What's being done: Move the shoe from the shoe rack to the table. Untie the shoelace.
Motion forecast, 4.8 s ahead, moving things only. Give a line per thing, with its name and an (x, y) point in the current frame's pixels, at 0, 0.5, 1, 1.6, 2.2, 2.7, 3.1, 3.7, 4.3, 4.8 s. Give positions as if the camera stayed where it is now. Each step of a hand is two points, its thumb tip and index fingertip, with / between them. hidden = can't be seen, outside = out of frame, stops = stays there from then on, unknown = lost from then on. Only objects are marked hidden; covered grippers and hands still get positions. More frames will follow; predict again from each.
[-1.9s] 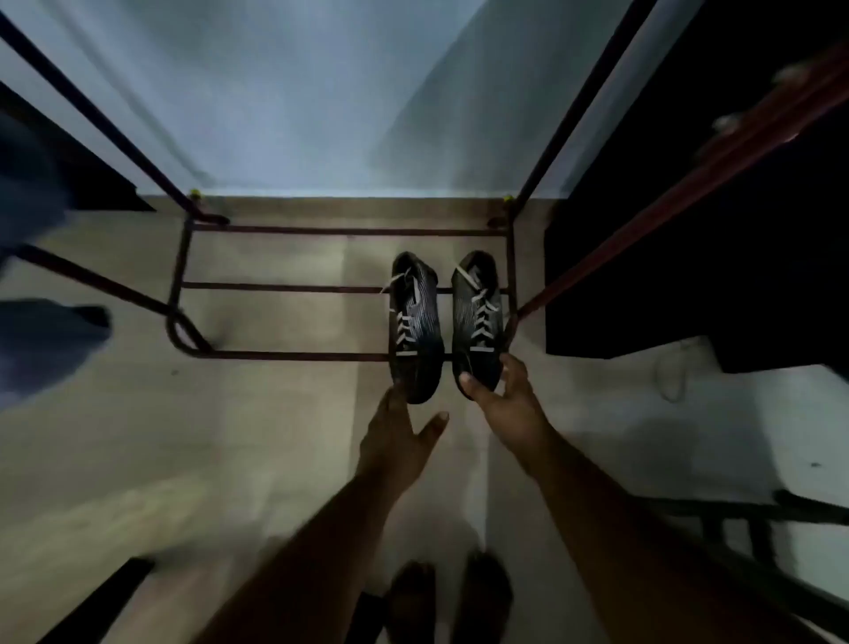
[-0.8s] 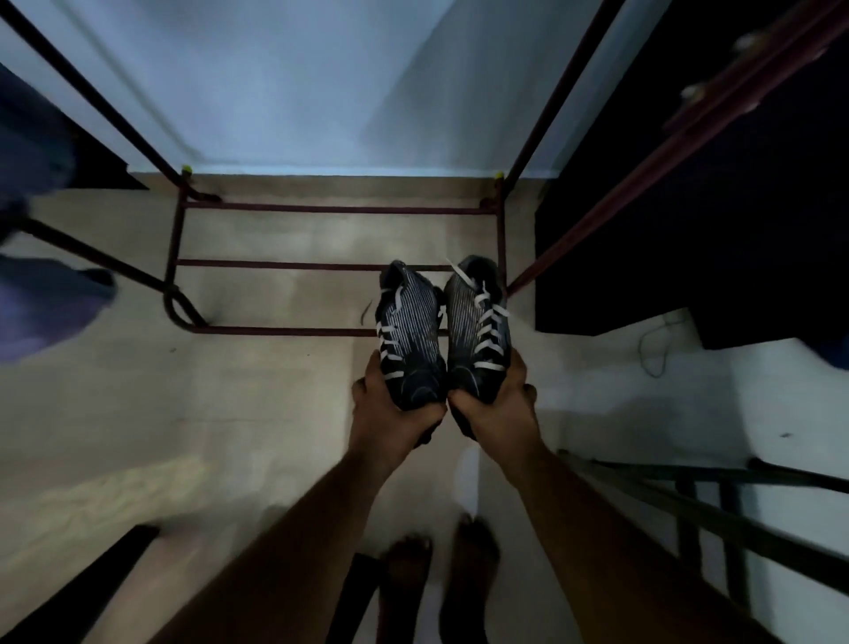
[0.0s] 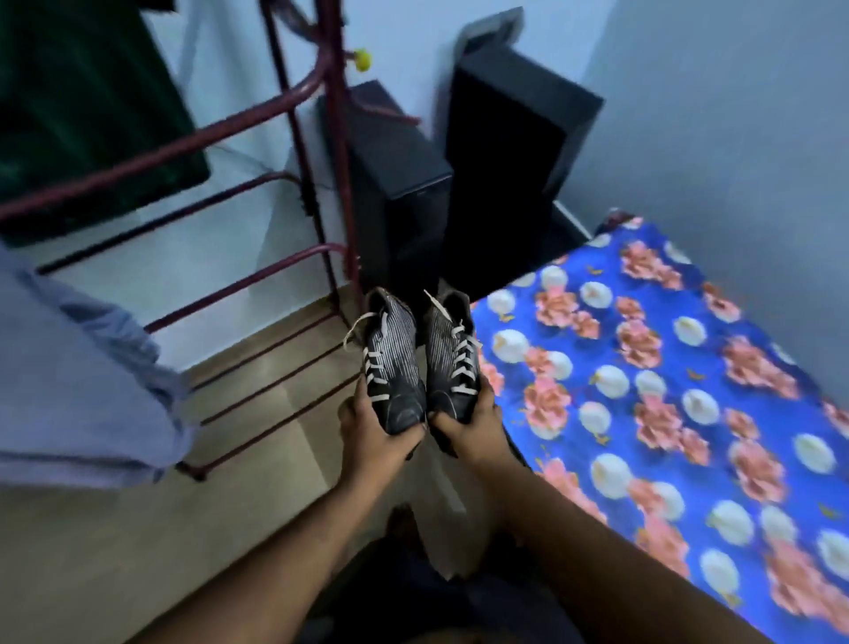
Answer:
black striped shoe: (394, 363) (678, 415) (803, 525) (782, 522) (781, 515) (761, 495) (757, 492) (776, 496) (756, 536) (748, 540)
black striped shoe: (452, 359) (736, 451) (833, 567) (815, 566) (801, 560) (791, 557) (790, 558) (792, 554) (775, 567) (777, 573)
gray-white shoelace: (462, 353) (756, 453) outside (840, 580) (829, 572) (819, 562) (817, 562) (825, 560) (810, 579) (804, 585)
left hand: (427, 429)/(366, 378) (663, 495)/(622, 403) (773, 602)/(739, 501) (733, 588)/(727, 501) (724, 576)/(730, 495) (685, 541)/(716, 481) (685, 542)/(713, 484) (730, 538)/(735, 473) (722, 533)/(739, 485) (725, 555)/(742, 491)
right hand: (428, 415)/(476, 371) (692, 493)/(738, 478) (776, 598)/(839, 609) (757, 597)/(820, 607) (733, 587)/(812, 604) (715, 570)/(797, 597) (709, 566)/(791, 597) (755, 550)/(828, 576) (768, 586)/(822, 580) (759, 575)/(827, 580)

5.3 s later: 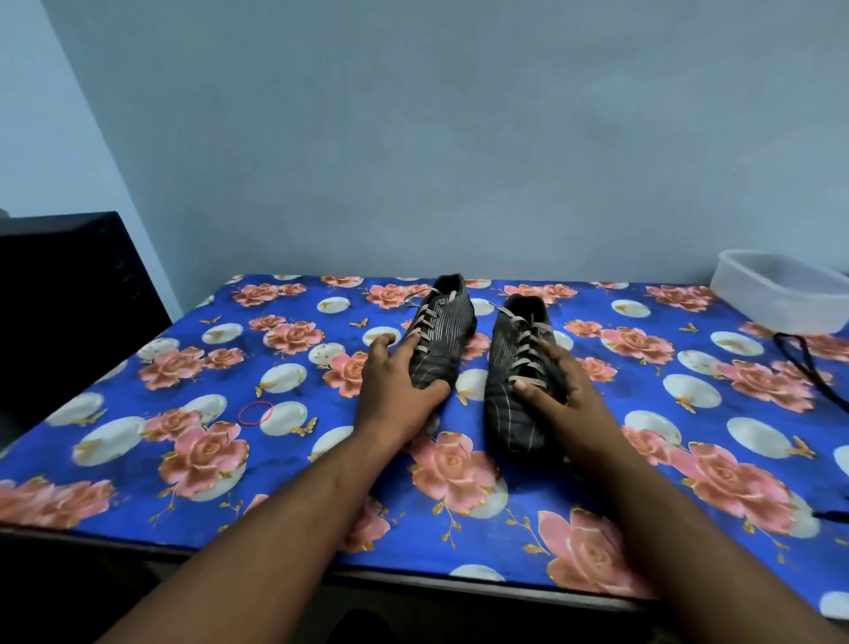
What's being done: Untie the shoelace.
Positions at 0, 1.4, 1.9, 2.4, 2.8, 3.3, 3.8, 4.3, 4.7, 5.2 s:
black striped shoe: (438, 339) (337, 317) stops
gray-white shoelace: (527, 348) (525, 345) (515, 343) (523, 327) (518, 333) (514, 330) (511, 340) stops
left hand: (445, 381)/(415, 336) (529, 341)/(506, 316) (508, 336)/(493, 307) (500, 333)/(497, 321) (475, 316)/(482, 335) (373, 244)/(398, 287) (420, 334)/(407, 333) (487, 348)/(497, 322) (466, 314)/(462, 334) (450, 329)/(441, 318)
right hand: (516, 384)/(536, 338) (520, 357)/(528, 336) (524, 338)/(529, 323) (568, 298)/(565, 313) (692, 270)/(665, 296) (564, 333)/(576, 343) (582, 332)/(596, 342) (535, 335)/(534, 324) (564, 318)/(571, 339) (617, 326)/(628, 307)

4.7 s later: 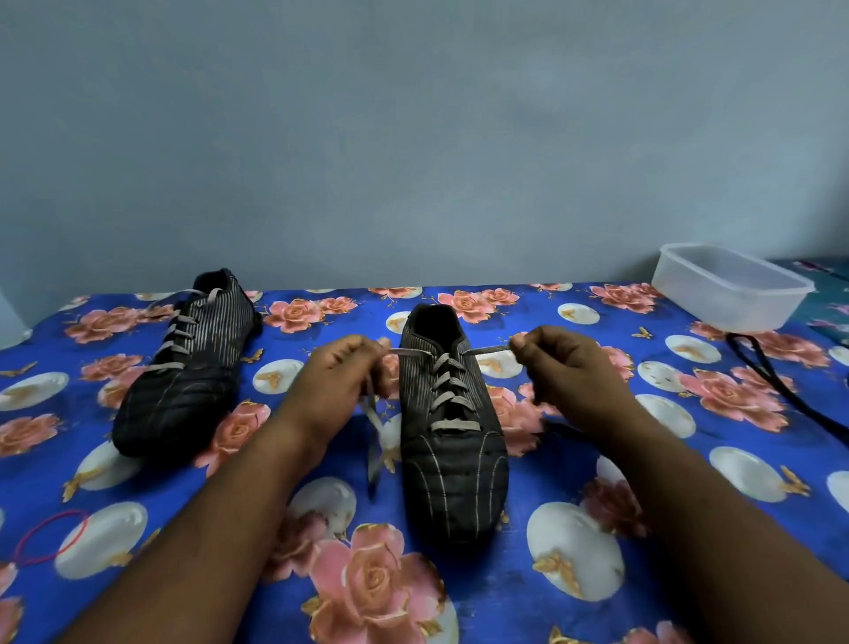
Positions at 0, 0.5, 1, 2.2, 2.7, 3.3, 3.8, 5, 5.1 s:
left hand: (385, 344)/(381, 374) (366, 363)/(357, 346) (444, 388)/(434, 330) stops
right hand: (513, 342)/(523, 367) (572, 342)/(583, 318) (457, 364)/(456, 356) (458, 365)/(465, 366) (456, 367)/(463, 370) (467, 359)/(470, 366) (464, 365)/(466, 359) (507, 352)/(499, 334) (480, 379)/(470, 345)

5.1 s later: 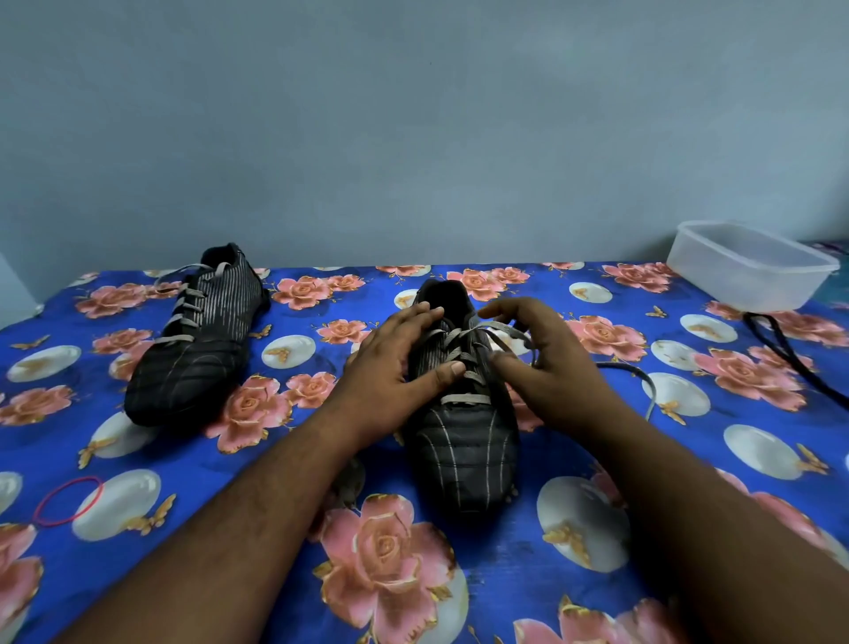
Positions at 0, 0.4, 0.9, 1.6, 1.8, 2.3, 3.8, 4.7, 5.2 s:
gray-white shoelace: (475, 341) (471, 341) (464, 347) (464, 347) (468, 345) (475, 341) (458, 359) (451, 353) (451, 352)
left hand: (458, 363)/(442, 306) (459, 364)/(443, 306) (458, 364)/(440, 308) (460, 367)/(442, 307) (460, 365)/(444, 308) (460, 364)/(443, 308) (449, 329)/(441, 336) (416, 334)/(404, 352) (420, 325)/(411, 343)
right hand: (491, 353)/(482, 319) (486, 325)/(495, 339) (490, 330)/(497, 315) (497, 325)/(506, 305) (482, 330)/(479, 330) (530, 302)/(527, 315) (484, 348)/(469, 305) (489, 356)/(464, 313) (489, 358)/(463, 313)

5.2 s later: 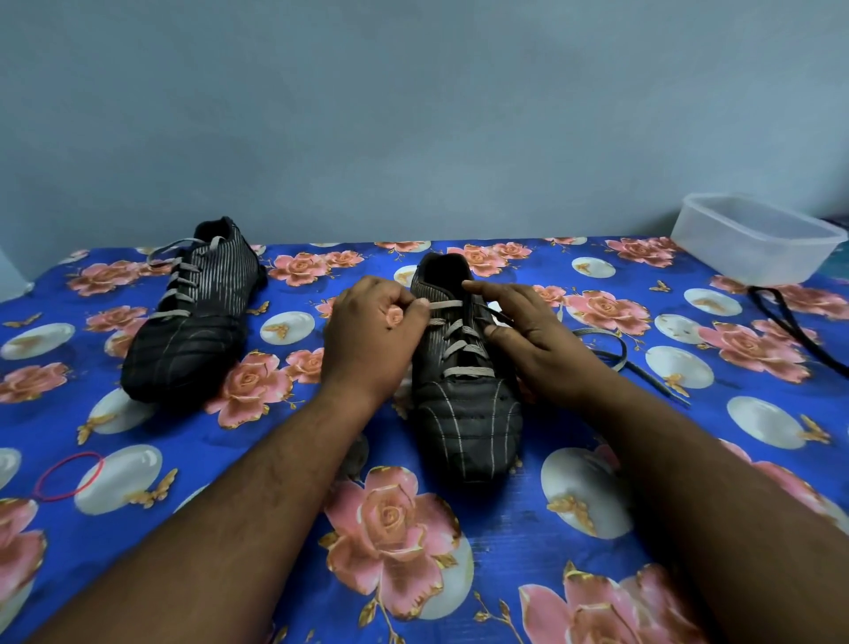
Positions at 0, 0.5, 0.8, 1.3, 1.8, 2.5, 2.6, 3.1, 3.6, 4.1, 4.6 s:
gray-white shoelace: (454, 325) (458, 326) (445, 323) (452, 326) (457, 325) (458, 326) (457, 326) (453, 341) (460, 334) (462, 335) (465, 340)
left hand: (421, 298)/(412, 316) (449, 305)/(437, 315) (387, 311)/(378, 332) (416, 306)/(401, 325) (438, 303)/(428, 311) (442, 304)/(430, 317) (437, 307)/(423, 324) (377, 321)/(368, 306) (413, 314)/(399, 323) (460, 338)/(449, 286) (457, 338)/(447, 281)
right hand: (492, 331)/(466, 285) (490, 331)/(466, 285) (489, 331)/(464, 286) (488, 332)/(463, 286) (488, 335)/(464, 286) (485, 333)/(463, 286) (484, 333)/(462, 286) (476, 331)/(474, 292) (541, 289)/(547, 314) (473, 329)/(472, 322) (475, 333)/(478, 344)

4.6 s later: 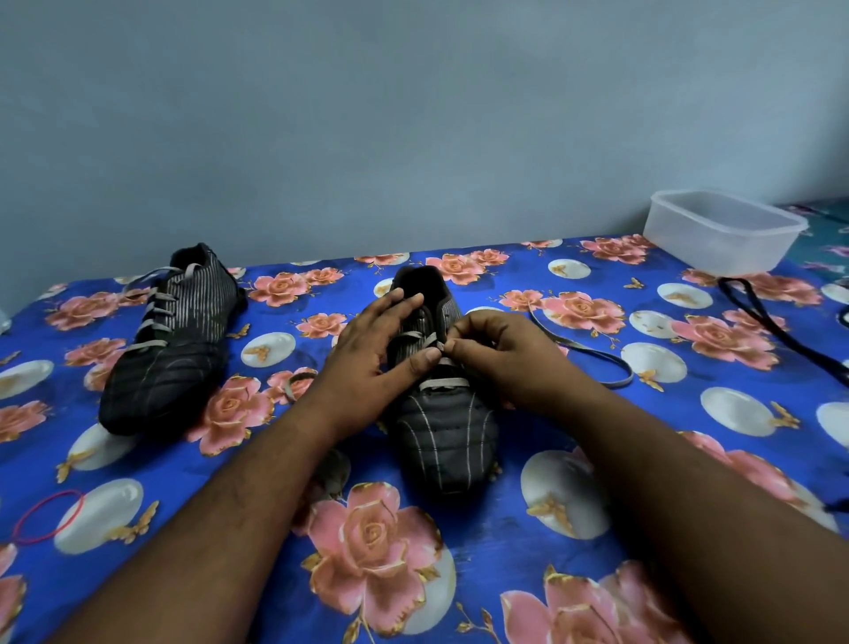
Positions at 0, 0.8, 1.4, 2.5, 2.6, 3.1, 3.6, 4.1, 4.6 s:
gray-white shoelace: (442, 351) (442, 346) (441, 345) (455, 340) (458, 344) (442, 352) (455, 344) (453, 337) (445, 343)
right hand: (450, 343)/(454, 354) (449, 334)/(463, 357) (455, 325)/(464, 342) (493, 288)/(505, 316) (497, 275)/(498, 315) (447, 349)/(458, 355) (502, 313)/(504, 313) (520, 272)/(523, 285) (450, 329)/(455, 330)

